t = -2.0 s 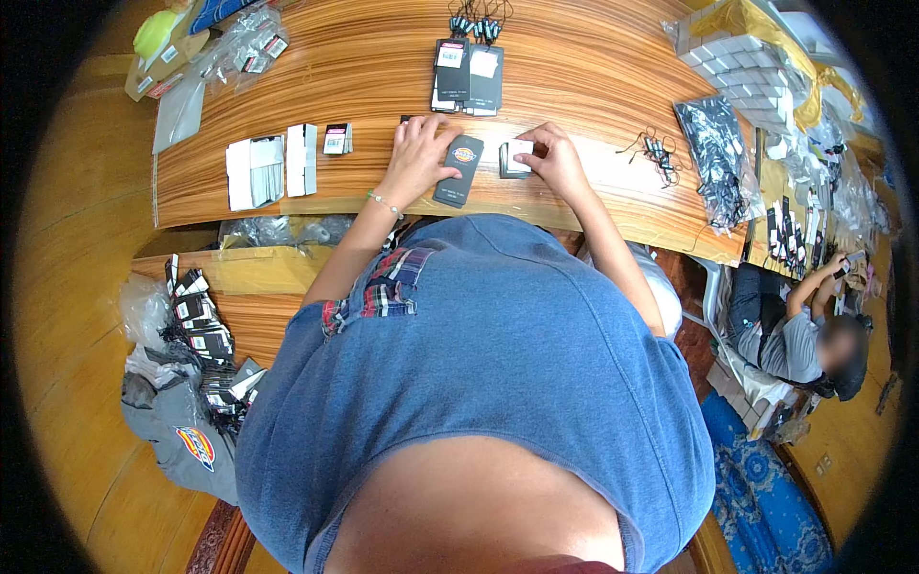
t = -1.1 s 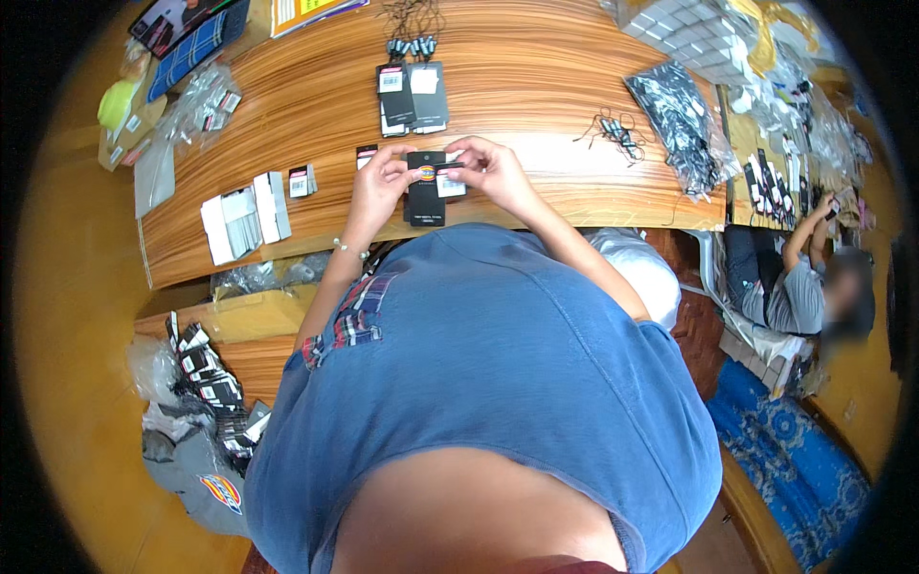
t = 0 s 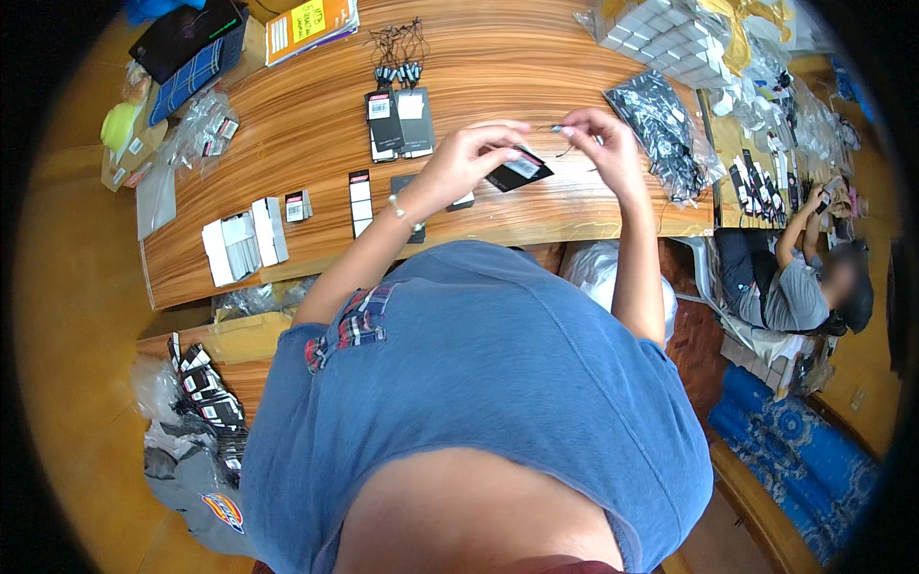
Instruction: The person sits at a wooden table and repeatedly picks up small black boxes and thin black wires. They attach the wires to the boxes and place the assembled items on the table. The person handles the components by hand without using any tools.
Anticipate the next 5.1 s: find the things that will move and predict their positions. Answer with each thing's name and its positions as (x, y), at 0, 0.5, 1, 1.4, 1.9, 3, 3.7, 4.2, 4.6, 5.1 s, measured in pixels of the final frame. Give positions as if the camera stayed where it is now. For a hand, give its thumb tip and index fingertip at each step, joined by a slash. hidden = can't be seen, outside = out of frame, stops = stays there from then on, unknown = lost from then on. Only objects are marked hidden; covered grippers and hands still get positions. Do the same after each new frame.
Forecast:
large black hang tag: (520, 169) (496, 190) (468, 191) (444, 151) (436, 146) (435, 132) (407, 112) (490, 171) (424, 165) hidden
small barcode tag: (523, 165) (498, 175) (468, 173) (444, 141) (438, 135) hidden hidden hidden hidden hidden
black string with plastic seal: (557, 129) (521, 134) (492, 129) (475, 117) (462, 134) (453, 138) (452, 152) (489, 138) (432, 151) hidden
left hand: (517, 151)/(525, 147) (488, 160)/(497, 153) (457, 160)/(466, 153) (435, 138)/(433, 124) (429, 136)/(423, 121) (438, 138)/(436, 122) (437, 146)/(447, 137) (371, 192)/(359, 155) (356, 192)/(346, 169) (383, 162)/(373, 145)
right hand: (564, 131)/(565, 126) (575, 130)/(570, 98) (551, 79)/(541, 74) (487, 119)/(476, 111) (464, 139)/(468, 130) (457, 134)/(458, 115) (459, 115)/(453, 116) (489, 90)/(485, 85) (434, 124)/(428, 112) (402, 144)/(402, 132)

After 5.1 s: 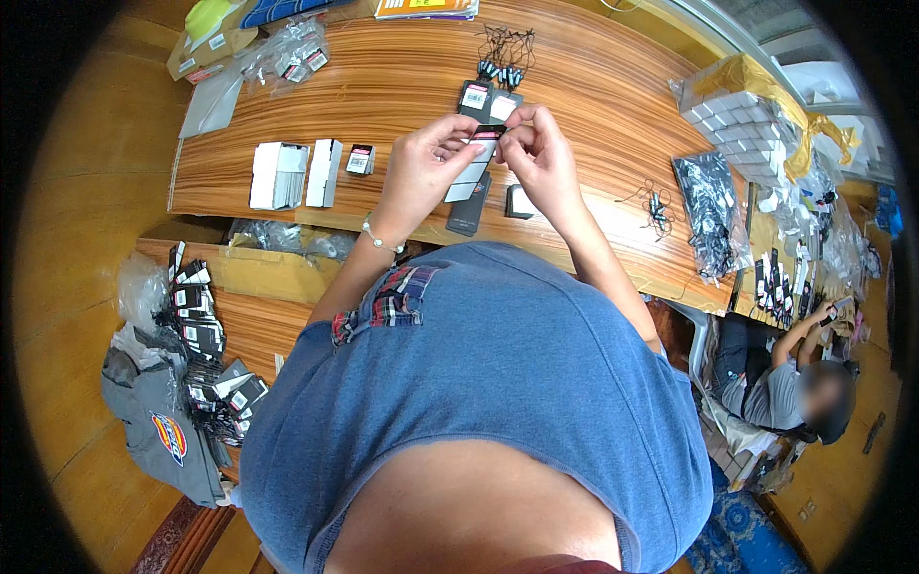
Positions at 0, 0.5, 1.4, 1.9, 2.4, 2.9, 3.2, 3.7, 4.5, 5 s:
large black hang tag: hidden hidden (486, 183) (530, 182) (516, 132) (532, 142) (518, 167) (513, 151) (509, 186) (510, 170)
small barcode tag: hidden hidden (501, 170) (531, 163) (528, 163) (525, 163) (523, 163) (520, 166) (517, 171) (518, 151)
black string with plastic seal: hidden hidden (536, 142) (549, 127) (527, 123) (524, 120) (523, 120) (524, 129) (557, 116) (560, 114)
narrow white and black label: (472, 164) (492, 169) (498, 170) (501, 171) hidden hidden hidden hidden hidden (499, 182)
left hand: (480, 147)/(476, 128) (498, 151)/(495, 129) (500, 157)/(508, 152) (516, 150)/(517, 147) (511, 126)/(509, 121) (519, 126)/(523, 112) (516, 126)/(521, 109) (517, 134)/(528, 121) (520, 153)/(527, 122) (510, 153)/(520, 129)
right hand: (503, 138)/(507, 127) (514, 138)/(519, 124) (595, 93)/(588, 95) (602, 86)/(594, 85) (551, 113)/(547, 103) (543, 129)/(550, 115) (546, 127)/(556, 111) (539, 132)/(552, 115) (556, 115)/(540, 120) (579, 93)/(570, 96)

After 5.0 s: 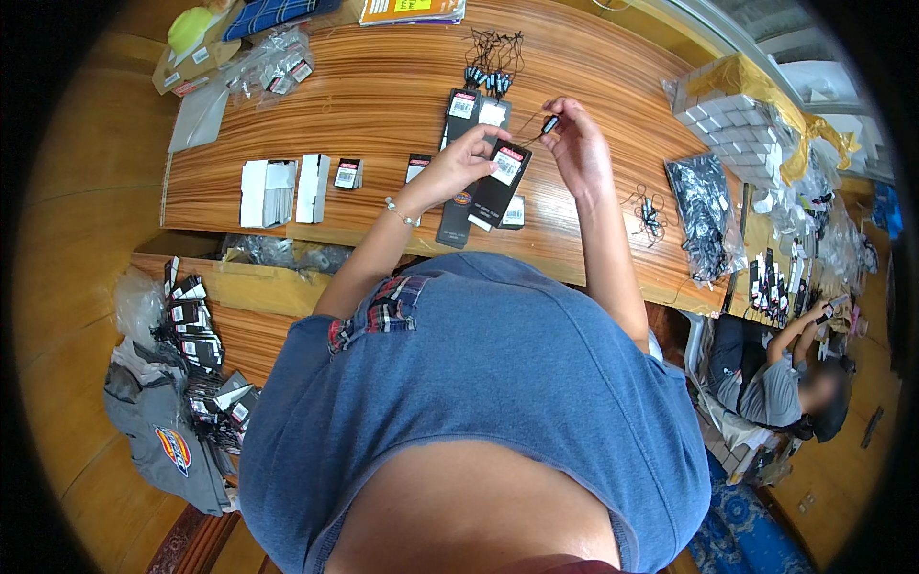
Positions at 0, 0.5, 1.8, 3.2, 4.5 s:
large black hang tag: (498, 184) (491, 117) (513, 130) stops
small barcode tag: (505, 165) (493, 112) (501, 112) stops
black string with plastic seal: (549, 125) (521, 75) hidden hidden hidden
large black hang tag: (455, 218) (455, 218) (455, 218) (520, 221) (571, 246)
small barcode tag: (513, 212) (513, 212) (513, 212) (520, 208) (572, 243)
black string with plastic seal: hidden hidden hidden (637, 199) (611, 202)
left hand: (498, 166)/(508, 140) (486, 120)/(489, 100) (452, 209)/(456, 175) (516, 199)/(521, 182) (582, 233)/(589, 231)
right hand: (568, 102)/(559, 106) (566, 26)/(554, 37) (515, 214)/(519, 195) (641, 203)/(646, 205) (636, 190)/(637, 178)

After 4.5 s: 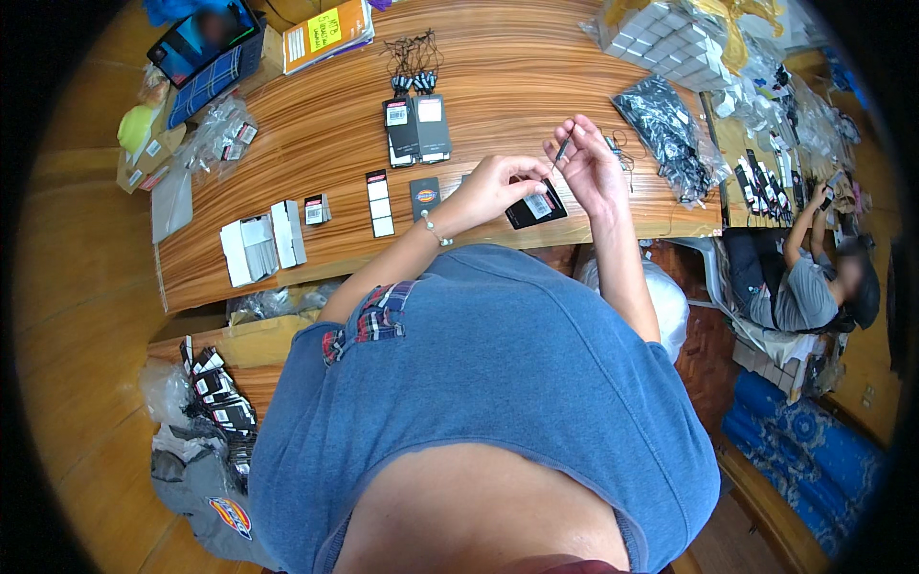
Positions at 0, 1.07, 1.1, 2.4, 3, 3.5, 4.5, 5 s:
large black hang tag: (536, 204) (491, 140) (491, 140) (490, 120) (478, 139) (477, 140) (478, 145) (492, 127)
small barcode tag: (538, 202) (490, 131) (490, 131) hidden (485, 124) (483, 125) (486, 130) hidden
black string with plastic seal: (561, 149) (518, 174) (518, 174) (491, 147) (507, 158) stops
left hand: (543, 188)/(550, 185) (480, 124)/(476, 110) (481, 124)/(476, 110) (483, 128)/(484, 120) (477, 118)/(474, 108) (477, 119)/(474, 108) (470, 116)/(458, 96) (490, 134)/(492, 124)
right hand: (580, 129)/(578, 117) (505, 131)/(511, 126) (504, 132)/(510, 126) (496, 125)/(501, 109) (502, 125)/(506, 100) (503, 126)/(499, 113) (504, 126)/(512, 120) (506, 128)/(508, 115)

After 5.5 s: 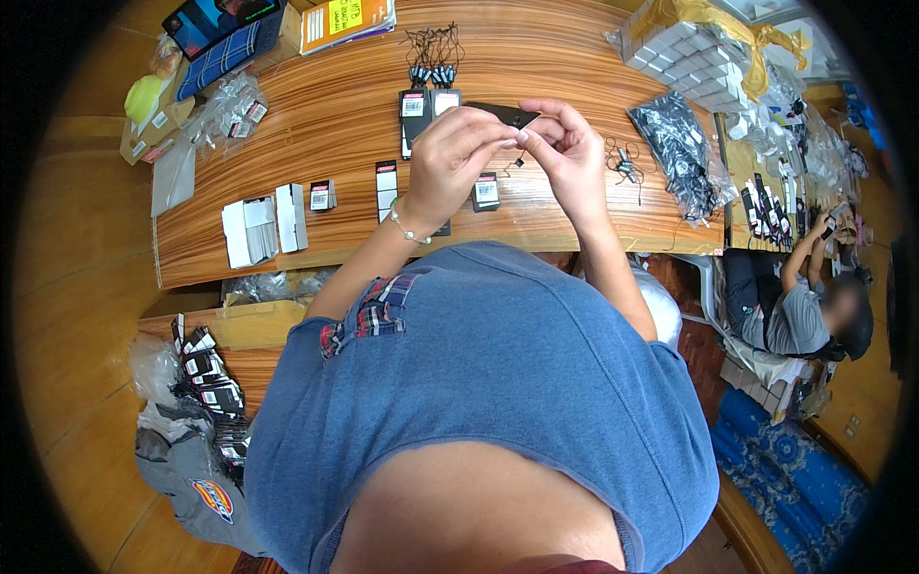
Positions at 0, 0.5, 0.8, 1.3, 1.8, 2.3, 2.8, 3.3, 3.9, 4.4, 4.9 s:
large black hang tag: (501, 116) (476, 113) (517, 158) (509, 167) (513, 179) (513, 188) (475, 160) (482, 167) (491, 176) (485, 188) (488, 185)
black string with plastic seal: (518, 161) (519, 183) (546, 151) (539, 152) (532, 161) (524, 167) (501, 151) hidden hidden (505, 184) hidden
narrow white and black label: (386, 191) (386, 191) (386, 191) (386, 191) (386, 191) (386, 191) (384, 191) (449, 164) (459, 155) (479, 136) (481, 124)
left hand: (504, 141)/(510, 133) (511, 166)/(519, 160) (506, 172)/(514, 165) (497, 174)/(500, 168) (501, 192)/(505, 177) (386, 194)/(377, 157) (385, 179)/(372, 158) (457, 150)/(456, 134) (468, 149)/(471, 136) (469, 156)/(478, 141) (465, 146)/(475, 132)
right hand: (522, 132)/(519, 112) (531, 131)/(523, 129) (609, 110)/(600, 104) (591, 118)/(600, 95) (571, 122)/(581, 101) (567, 137)/(569, 121) (526, 133)/(523, 118) (491, 145)/(497, 119) (497, 140)/(505, 115) (498, 135)/(502, 110) (495, 127)/(495, 104)

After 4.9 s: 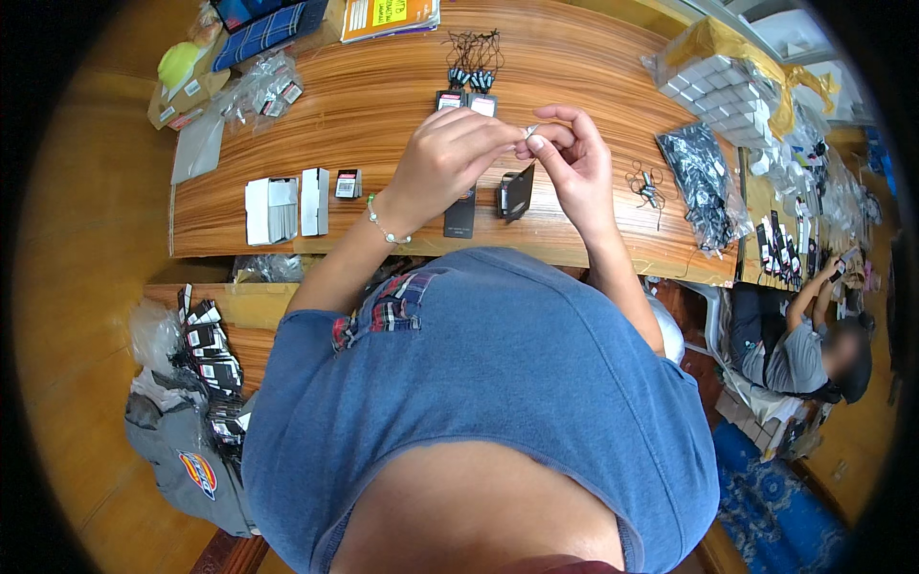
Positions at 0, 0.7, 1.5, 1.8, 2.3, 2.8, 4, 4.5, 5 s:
large black hang tag: (520, 192) (508, 189) (523, 182) (529, 180) (495, 206) (497, 173) (511, 162) (508, 173) (498, 176)
small barcode tag: hidden hidden hidden hidden hidden (503, 154) hidden hidden (501, 173)
black string with plastic seal: hidden hidden (527, 152) (538, 137) (521, 160) (544, 129) (515, 143) (517, 151) (519, 156)
narrow white and black label: (528, 132) (522, 133) hidden hidden hidden (457, 216) hidden hidden hidden
left hand: (503, 152)/(514, 139) (506, 148)/(521, 138) (495, 165)/(508, 166) (486, 158)/(492, 149) (526, 174)/(518, 144) (515, 158)/(509, 144) (501, 149)/(507, 135) (503, 153)/(510, 141) (499, 154)/(512, 148)
right hand: (534, 137)/(536, 114) (525, 138)/(526, 122) (548, 129)/(540, 129) (602, 110)/(592, 104) (552, 97)/(539, 92) (597, 98)/(588, 87) (538, 149)/(543, 134) (530, 157)/(534, 139) (529, 160)/(536, 150)

